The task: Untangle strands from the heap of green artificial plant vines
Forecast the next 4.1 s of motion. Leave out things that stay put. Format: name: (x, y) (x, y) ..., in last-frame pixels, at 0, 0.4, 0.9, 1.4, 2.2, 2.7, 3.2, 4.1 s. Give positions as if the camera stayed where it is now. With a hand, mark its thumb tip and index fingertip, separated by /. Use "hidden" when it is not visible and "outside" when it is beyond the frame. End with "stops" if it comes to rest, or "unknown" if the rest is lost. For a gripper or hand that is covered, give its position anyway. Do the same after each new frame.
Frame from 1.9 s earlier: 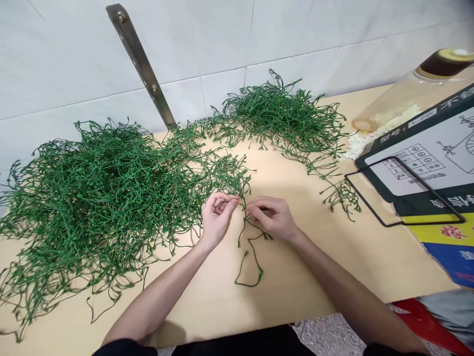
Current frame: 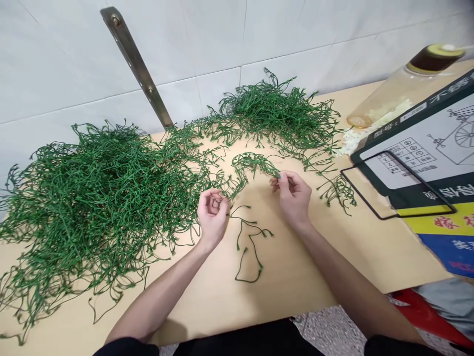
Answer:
tangled green artificial vine strand: (248, 183) (245, 188) (246, 193) stops
left hand: (230, 197)/(218, 193) (238, 203)/(229, 189) (240, 204)/(236, 195) (240, 203)/(237, 200) (244, 206)/(244, 204) (245, 207)/(243, 205) (243, 208)/(240, 212) (238, 209)/(250, 213)
right hand: (278, 175)/(274, 178) (260, 198)/(252, 193) (252, 200)/(244, 190) (250, 199)/(249, 191) stops

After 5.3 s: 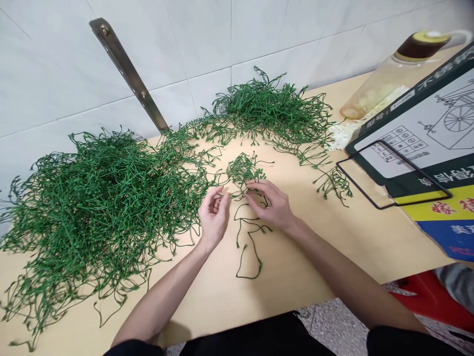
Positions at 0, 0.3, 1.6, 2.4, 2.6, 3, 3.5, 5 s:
left hand: (228, 195)/(223, 189) (239, 203)/(236, 199) (238, 202)/(238, 202) (238, 202)/(232, 185) (236, 201)/(228, 186) (235, 203)/(232, 198) (229, 200)/(232, 200) (236, 202)/(240, 198)

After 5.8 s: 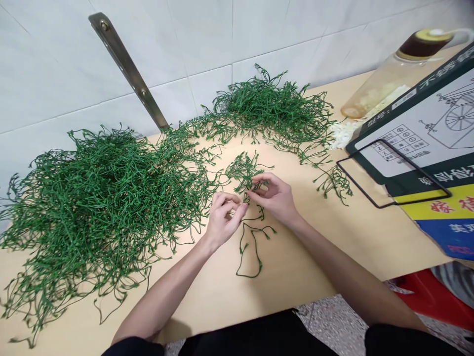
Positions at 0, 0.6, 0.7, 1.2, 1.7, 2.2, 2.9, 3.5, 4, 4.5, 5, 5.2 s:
left hand: (245, 204)/(243, 215) (237, 201)/(244, 195) (236, 199)/(239, 193) (240, 202)/(240, 203) (239, 202)/(241, 206) (234, 200)/(237, 212) (245, 205)/(250, 210) (237, 200)/(237, 195) (230, 201)/(237, 199) (235, 199)/(237, 194) (235, 198)/(240, 193) (231, 197)/(235, 188)

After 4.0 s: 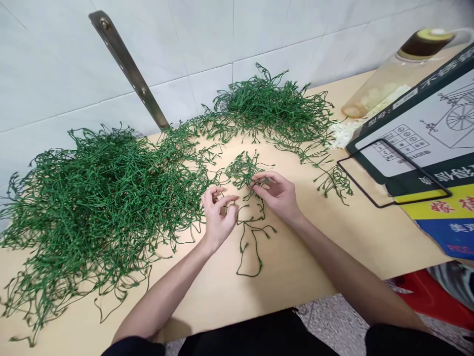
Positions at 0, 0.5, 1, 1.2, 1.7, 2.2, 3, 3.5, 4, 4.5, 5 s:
left hand: (231, 201)/(238, 198) (235, 199)/(238, 193) (235, 198)/(240, 192) (231, 197)/(235, 188) (241, 202)/(243, 196) (237, 201)/(242, 202) (237, 201)/(237, 195) (242, 205)/(249, 198) (240, 202)/(230, 185) (239, 202)/(236, 199) (238, 202)/(243, 201)
right hand: (253, 187)/(255, 179) (249, 190)/(250, 185) (250, 189)/(254, 176) (249, 190)/(252, 178) (249, 193)/(251, 181) (251, 193)/(251, 178) (251, 193)/(252, 178) (249, 194)/(249, 179) (248, 194)/(251, 179) (246, 197)/(249, 181) (246, 197)/(248, 181)

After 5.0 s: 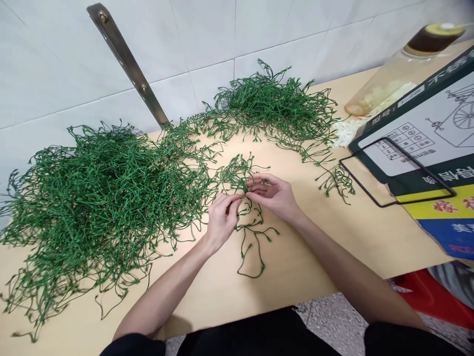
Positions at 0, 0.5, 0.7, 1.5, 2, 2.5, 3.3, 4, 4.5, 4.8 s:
left hand: (239, 200)/(244, 199) (236, 199)/(242, 198) (242, 203)/(246, 193) (244, 205)/(244, 188) (239, 201)/(236, 188) (238, 201)/(236, 193) (234, 199)/(240, 195) (236, 201)/(242, 199) (243, 204)/(252, 197) (241, 205)/(251, 196)
right hand: (247, 196)/(249, 179) (252, 189)/(256, 174) (249, 196)/(252, 177) (243, 199)/(246, 189) (243, 198)/(246, 193) (243, 198)/(244, 190) (248, 200)/(250, 177) (250, 199)/(256, 193) stops

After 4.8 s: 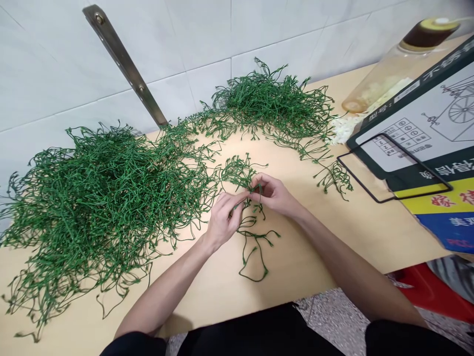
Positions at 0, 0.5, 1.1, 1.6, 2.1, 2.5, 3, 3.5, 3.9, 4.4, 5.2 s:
left hand: (240, 203)/(249, 194) (245, 203)/(246, 204) (241, 202)/(241, 197) (244, 206)/(252, 201) (242, 206)/(232, 179) (239, 201)/(232, 180) (239, 199)/(244, 199) (239, 197)/(242, 196) (238, 198)/(240, 187) (240, 199)/(229, 180) (236, 199)/(242, 197)

